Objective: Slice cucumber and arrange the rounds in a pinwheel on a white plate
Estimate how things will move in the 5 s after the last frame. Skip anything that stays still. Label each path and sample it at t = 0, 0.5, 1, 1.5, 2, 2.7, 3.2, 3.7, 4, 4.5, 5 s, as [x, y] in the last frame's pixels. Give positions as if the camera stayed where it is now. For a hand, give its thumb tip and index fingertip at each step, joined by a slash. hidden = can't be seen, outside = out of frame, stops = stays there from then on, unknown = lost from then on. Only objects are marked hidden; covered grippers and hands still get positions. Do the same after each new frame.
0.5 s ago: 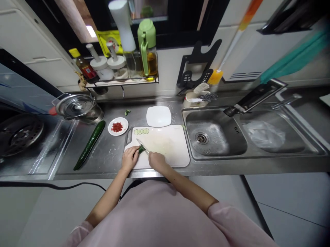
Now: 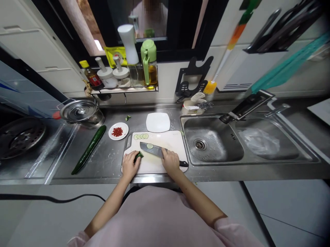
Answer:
kitchen knife with black handle: [159, 152] [163, 154] [164, 155] [162, 155] [168, 157] [173, 157] [173, 157] [169, 153] [166, 150] [161, 153] [151, 160]
cut cucumber piece: [138, 156] [134, 160] [123, 164] [119, 166] [115, 168] [115, 168] [115, 168] [115, 168] [124, 163] [128, 163] [132, 159]
thin cucumber round: [150, 146] [153, 148] [155, 149] [151, 150] [154, 148] [148, 137] stops
left hand: [139, 157]/[139, 152] [140, 156]/[140, 151] [141, 157]/[141, 152] [147, 148]/[147, 145] [152, 146]/[152, 147] [147, 134]/[148, 135] [147, 134]/[147, 134] [133, 142]/[135, 141] [138, 158]/[139, 155] stops
right hand: [163, 157]/[163, 149] [168, 159]/[167, 150] [170, 159]/[168, 150] [167, 160]/[164, 149] [172, 162]/[170, 152] [178, 163]/[177, 153] [179, 163]/[177, 153] [174, 158]/[174, 153] [169, 155]/[169, 157] [162, 157]/[163, 160] [156, 165]/[156, 163]

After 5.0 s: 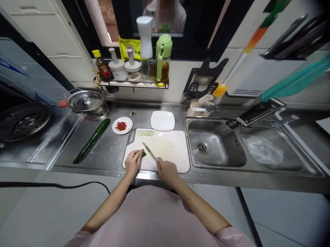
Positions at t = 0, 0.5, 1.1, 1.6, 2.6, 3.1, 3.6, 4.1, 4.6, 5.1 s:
kitchen knife with black handle: [154, 157] [151, 157] [151, 158] [150, 158] [147, 155] stops
right hand: [158, 163]/[159, 161] [157, 166]/[156, 166] [157, 167]/[156, 166] [158, 170]/[155, 168] [154, 166]/[151, 164] [154, 166]/[151, 163] [153, 165]/[150, 163] [153, 164]/[150, 162] stops

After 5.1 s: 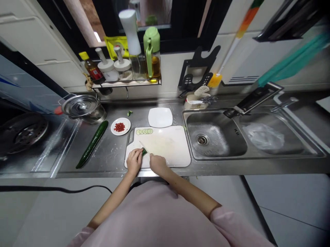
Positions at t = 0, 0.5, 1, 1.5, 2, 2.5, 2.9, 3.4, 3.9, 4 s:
kitchen knife with black handle: [147, 152] [161, 146] [165, 146] [173, 151] [174, 152] [175, 151] [174, 150] [167, 148] [168, 148] [165, 149]
cut cucumber piece: [143, 152] [141, 154] [130, 160] [130, 160] [130, 160] [130, 160] [130, 160] [130, 160] [132, 156] [133, 156]
thin cucumber round: hidden [155, 140] [157, 141] [160, 142] [154, 132] stops
left hand: [141, 153]/[143, 150] [142, 154]/[143, 149] [152, 142]/[153, 136] [158, 140]/[159, 140] [151, 130]/[152, 131] [152, 129]/[152, 129] [146, 127]/[146, 127] [137, 146]/[138, 144] [140, 152]/[142, 148] [141, 153]/[143, 149]
right hand: [153, 160]/[151, 158] [166, 151]/[165, 145] [171, 151]/[170, 142] [179, 157]/[177, 147] [181, 157]/[179, 149] [182, 157]/[179, 148] [180, 156]/[178, 147] [173, 154]/[172, 146] [170, 151]/[168, 153] [167, 151]/[166, 153]

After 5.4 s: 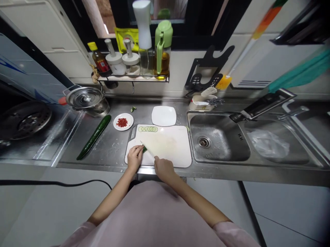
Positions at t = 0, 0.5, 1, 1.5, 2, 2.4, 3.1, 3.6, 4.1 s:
cut cucumber piece: [143, 150] [146, 148] [147, 148] [146, 148] [148, 147] [147, 146] [150, 145] [149, 144] [148, 149]
right hand: [157, 162]/[156, 162] [157, 163]/[154, 162] [154, 161]/[152, 159] [153, 161]/[151, 159] [154, 161]/[152, 159] [153, 159]/[151, 158] [154, 159]/[151, 157] [152, 158]/[150, 156] [154, 155]/[153, 155]

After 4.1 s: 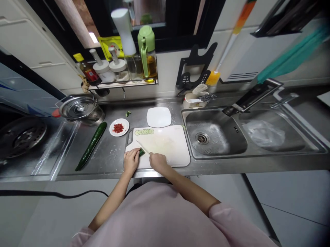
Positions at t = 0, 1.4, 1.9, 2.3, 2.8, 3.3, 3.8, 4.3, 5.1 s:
kitchen knife with black handle: [146, 151] [174, 154] [176, 154] [176, 153] [175, 151] [165, 146] [163, 148] [158, 153] [150, 156]
cut cucumber piece: [141, 153] [132, 157] [132, 157] [132, 157] [132, 157] [125, 162] [128, 159] [127, 158] [134, 153]
thin cucumber round: hidden [160, 139] [155, 131] stops
left hand: [139, 152]/[141, 149] [158, 139]/[158, 140] [154, 129]/[154, 130] [153, 130]/[153, 130] [140, 132]/[141, 132] [138, 152]/[138, 150] [139, 155]/[141, 152] [139, 154]/[142, 149] [139, 153]/[142, 149]
right hand: [152, 157]/[151, 157] [182, 159]/[180, 150] [183, 159]/[181, 150] [183, 158]/[182, 149] [181, 156]/[180, 148] [170, 151]/[169, 148] [166, 153]/[166, 155] [160, 157]/[161, 159] [156, 162]/[155, 162]

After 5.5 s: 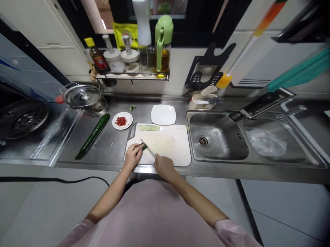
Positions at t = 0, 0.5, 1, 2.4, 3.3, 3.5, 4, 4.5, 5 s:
kitchen knife with black handle: [151, 152] [149, 152] [148, 151] [146, 147] [146, 146] [146, 146] [148, 146] [165, 147] [166, 145]
cut cucumber piece: [142, 148] [141, 147] [142, 149] [142, 148] [143, 148] [143, 148] [141, 148] [131, 133] [133, 130]
left hand: [141, 149]/[144, 145] [141, 149]/[143, 146] [140, 149]/[143, 147] [141, 150]/[143, 147] [142, 150]/[145, 147] [142, 149]/[145, 146] [141, 151]/[144, 143] [133, 135]/[130, 128] [136, 132]/[131, 124]
right hand: [158, 159]/[157, 159] [157, 162]/[155, 160] [155, 160]/[152, 159] [152, 157]/[149, 156] [152, 156]/[150, 154] [153, 155]/[150, 153] [154, 151]/[152, 151] [167, 151]/[165, 153] [168, 149]/[167, 150]

